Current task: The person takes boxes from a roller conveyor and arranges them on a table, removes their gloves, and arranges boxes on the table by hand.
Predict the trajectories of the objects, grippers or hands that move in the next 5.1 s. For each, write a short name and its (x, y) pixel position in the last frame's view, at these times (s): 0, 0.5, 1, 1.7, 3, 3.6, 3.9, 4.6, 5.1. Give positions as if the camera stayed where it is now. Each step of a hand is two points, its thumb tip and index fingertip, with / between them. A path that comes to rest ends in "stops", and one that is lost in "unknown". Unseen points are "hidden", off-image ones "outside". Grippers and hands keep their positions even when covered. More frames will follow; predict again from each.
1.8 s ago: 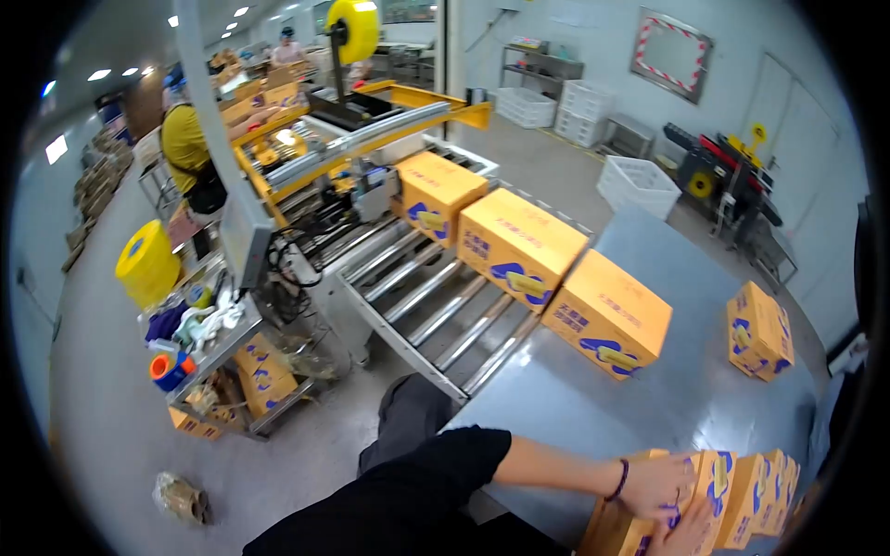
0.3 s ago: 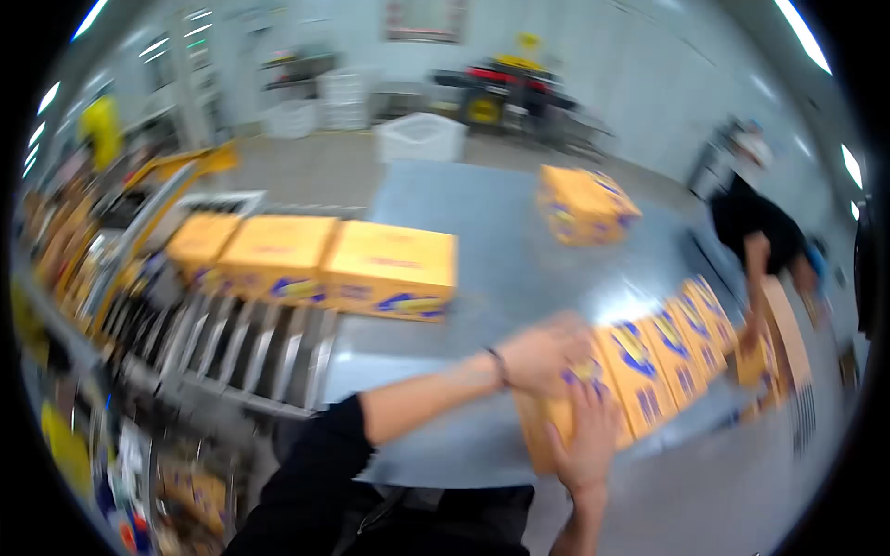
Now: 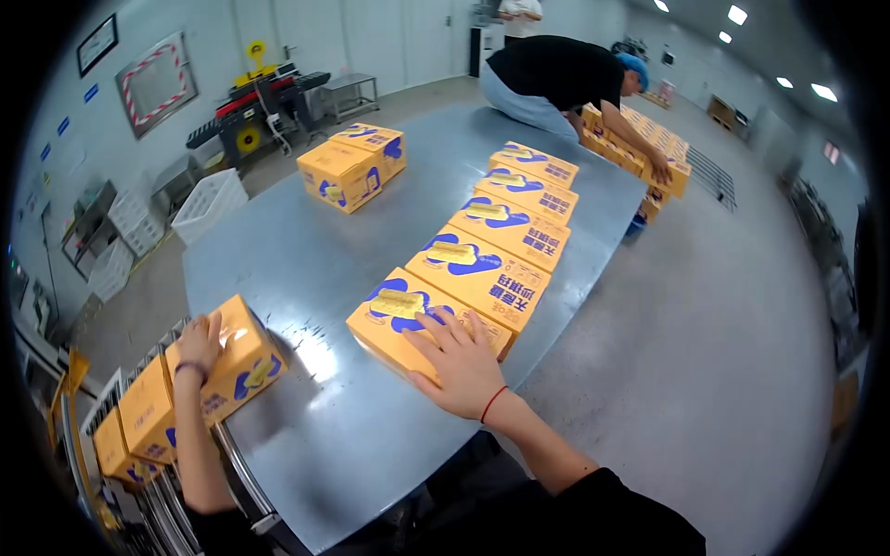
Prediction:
orange carton with blue print: (424, 331) (421, 326) (520, 165) stops
orange carton with blue print: (229, 359) (326, 444) (452, 350) (428, 335) (487, 208) stops
orange carton with blue print: (150, 410) (150, 410) (150, 410) (257, 402) (392, 371) (404, 360) (473, 228) stops
orange carton with blue print: (118, 450) (118, 450) (118, 450) (118, 450) (196, 377) (313, 483) (342, 437) (367, 379) (407, 334)
orange carton with blue print: hidden hidden (111, 453) (111, 453) (111, 453) (111, 453) (111, 453) (173, 420) (337, 461)
left hand: (214, 320)/(203, 318) (322, 476)/(298, 426) (419, 347)/(425, 318) (215, 366)/(196, 358) (195, 312)/(182, 308) (319, 459)/(293, 419) (383, 358)/(377, 328) (170, 347)/(174, 364) (324, 472)/(312, 429)
right hand: (412, 373)/(412, 332) (402, 372)/(407, 329) (405, 399)/(410, 338) (420, 342)/(425, 298) (409, 364)/(405, 322) (411, 354)/(403, 324) (418, 409)/(391, 363) (414, 376)/(406, 329) (399, 378)/(403, 332)

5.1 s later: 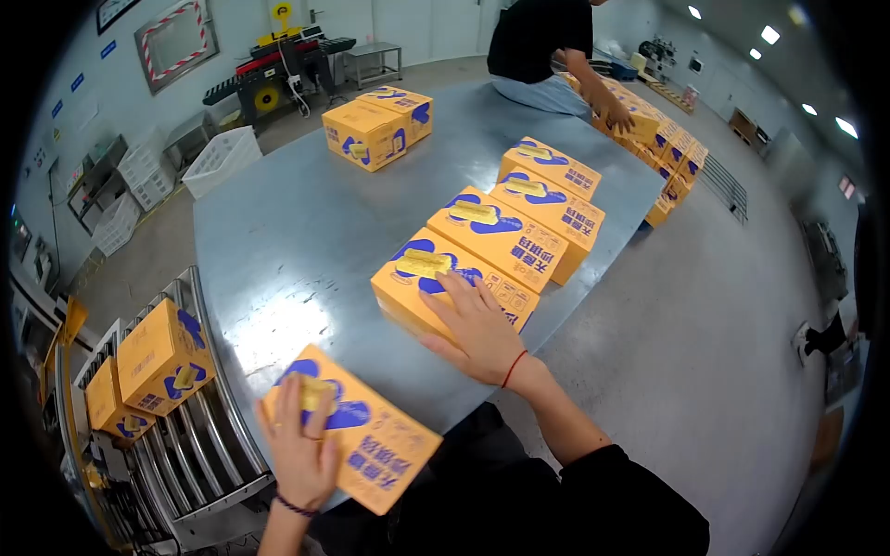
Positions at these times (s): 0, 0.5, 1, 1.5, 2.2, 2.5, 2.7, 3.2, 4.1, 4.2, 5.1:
orange carton with blue print: (452, 288) (472, 219) (472, 219) (472, 219) (472, 219) (472, 219) (472, 219) (472, 219) (472, 219) (472, 219) hidden
orange carton with blue print: (350, 428) (420, 299) (433, 249) (444, 268) (445, 277) (275, 396) stops
orange carton with blue print: (164, 357) (164, 357) (164, 357) (164, 357) (293, 409) (438, 322) (448, 325) (454, 310) (520, 246) stops
orange carton with blue print: (114, 403) (114, 403) (114, 403) (114, 403) (114, 403) (114, 403) (114, 403) (114, 403) (244, 299) (247, 297) (282, 395)
left hand: (332, 440)/(323, 392) (459, 285)/(455, 255) (413, 256)/(398, 220) (278, 271)/(260, 241) (342, 415)/(305, 364) (480, 311)/(473, 274) (433, 311)/(419, 278) outside/(355, 551) (337, 536)/(356, 521) stops
right hand: (424, 341)/(430, 293) (449, 332)/(464, 275) (438, 296)/(446, 243) (493, 274)/(489, 227) (502, 248)/(495, 229) (442, 337)/(421, 300) (455, 331)/(449, 274) (449, 312)/(443, 265) (227, 278)/(223, 254) (226, 283)/(224, 259) (292, 436)/(246, 379)

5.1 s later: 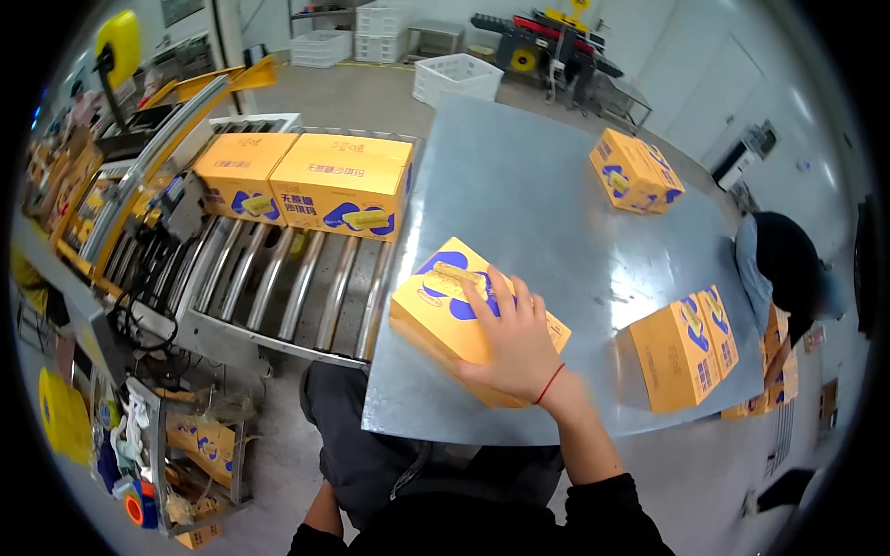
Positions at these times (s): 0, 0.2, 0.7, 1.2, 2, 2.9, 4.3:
orange carton with blue print: (473, 320) (587, 337) (686, 346) (713, 337) stops
orange carton with blue print: (343, 185) (343, 185) (343, 185) (343, 185) (509, 312) (542, 327) (659, 337)
orange carton with blue print: (245, 177) (245, 177) (245, 177) (245, 177) (245, 177) (245, 177) (580, 350)
left hand: (314, 441)/(337, 443) (306, 424)/(326, 427) (307, 382)/(319, 391) (239, 318)/(230, 298) (510, 357)/(524, 332) (449, 473)/(448, 464) (534, 391)/(563, 352)
right hand: (460, 362)/(472, 285) (535, 377)/(566, 312) (674, 352)/(693, 332) (648, 367)/(653, 349) (532, 347)/(549, 309) (467, 455)/(473, 452) (645, 355)/(669, 317)

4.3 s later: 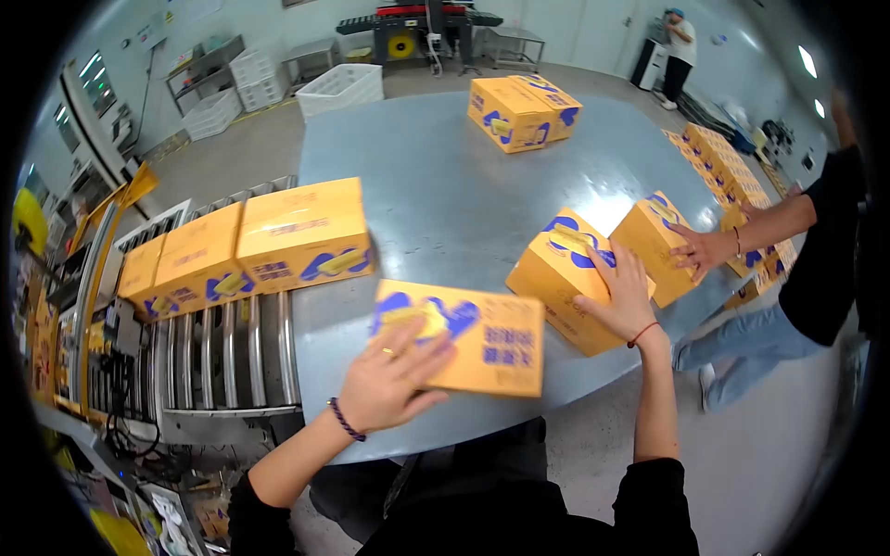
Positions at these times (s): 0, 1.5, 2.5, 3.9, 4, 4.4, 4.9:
orange carton with blue print: (577, 281) (661, 161) stops
orange carton with blue print: (459, 338) (662, 195) stops
orange carton with blue print: (306, 234) (410, 380) (592, 284) (642, 219) stops
orange carton with blue print: (204, 259) (204, 259) (320, 243) (605, 276) (606, 267) (599, 262) (640, 212)
orange carton with blue print: (145, 278) (145, 278) (145, 278) (145, 278) (320, 237) (341, 327) (559, 324)
left hand: (440, 389)/(449, 343) (453, 429)/(467, 377) (362, 196)/(342, 197) (424, 196)/(412, 163) (358, 178)/(337, 174) (369, 331)/(342, 281) (565, 324)/(574, 293)
right hand: (575, 302)/(591, 250) (505, 332)/(496, 286) (589, 290)/(614, 244) (606, 300)/(621, 245) (606, 289)/(622, 235) (602, 285)/(620, 233) (547, 369)/(583, 299)

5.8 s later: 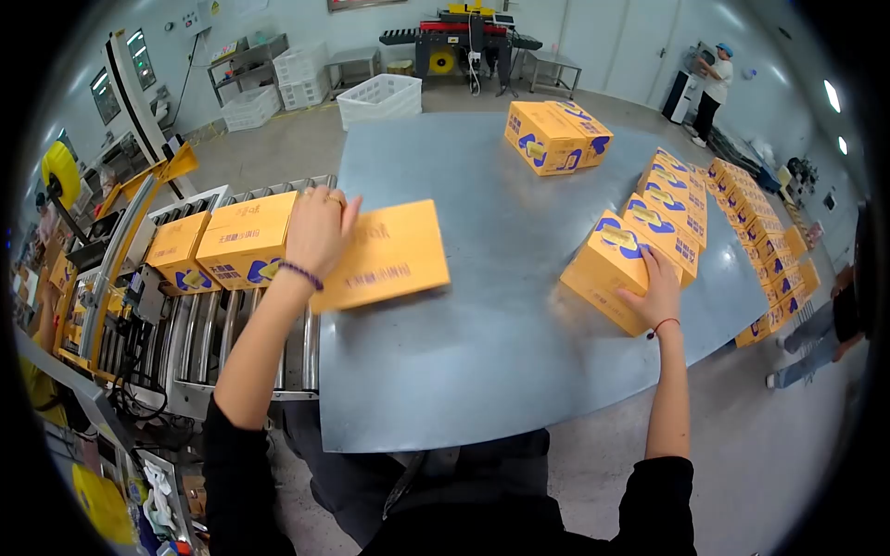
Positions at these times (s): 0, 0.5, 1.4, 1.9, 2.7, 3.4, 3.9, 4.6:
orange carton with blue print: (616, 271) (625, 272) (660, 227) (660, 227) (660, 227) (670, 262) (670, 279) (736, 279)
orange carton with blue print: (378, 256) (491, 359) (631, 269) (646, 273) (645, 271) (634, 305) (722, 296) (722, 296)
orange carton with blue print: (248, 240) (248, 240) (248, 240) (415, 314) (546, 328) (594, 321) (593, 331) hidden
orange carton with blue print: (181, 253) (181, 253) (181, 253) (181, 253) (181, 253) (181, 253) (181, 253) (372, 233)
left hand: (360, 204)/(336, 201) (474, 412)/(496, 360) (377, 211)/(376, 180) (372, 312)/(377, 294) (503, 399)/(526, 359) (546, 396)/(580, 359) (540, 421)/(578, 382) (396, 181)/(376, 189)
right hand: (623, 292)/(645, 248) (597, 307)/(612, 270) (619, 290)/(643, 246) (501, 327)/(517, 277) (605, 265)/(608, 246) (640, 302)/(664, 282) (679, 283)/(696, 278) unknown

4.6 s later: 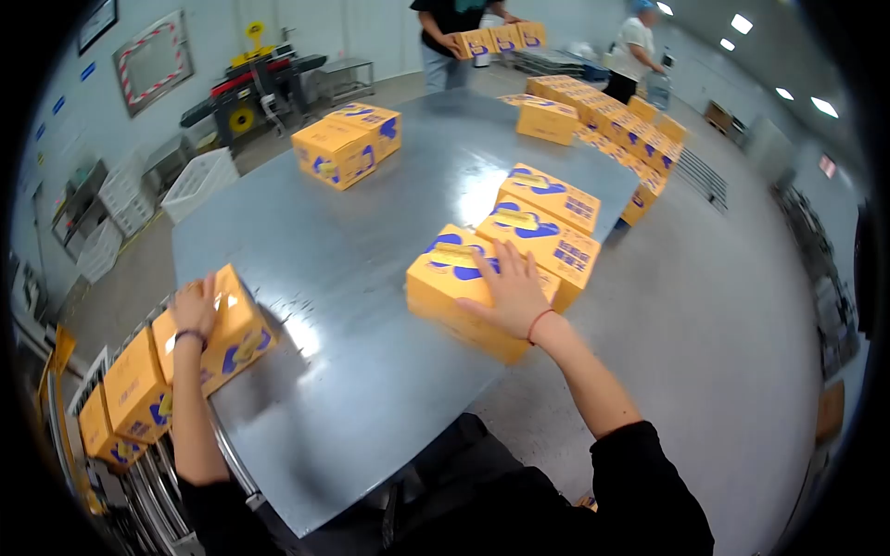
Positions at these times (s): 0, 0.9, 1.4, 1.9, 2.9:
orange carton with blue print: (218, 331) (367, 422) (483, 300) (489, 280) (515, 263)
orange carton with blue print: (139, 388) (139, 388) (217, 330) (243, 373) (420, 322)
orange carton with blue print: (106, 430) (106, 430) (106, 430) (106, 430) (207, 342)
left hand: (210, 275)/(203, 289) (304, 386)/(294, 370) (256, 283)/(239, 263) (206, 342)/(201, 339) (237, 273)/(219, 249)

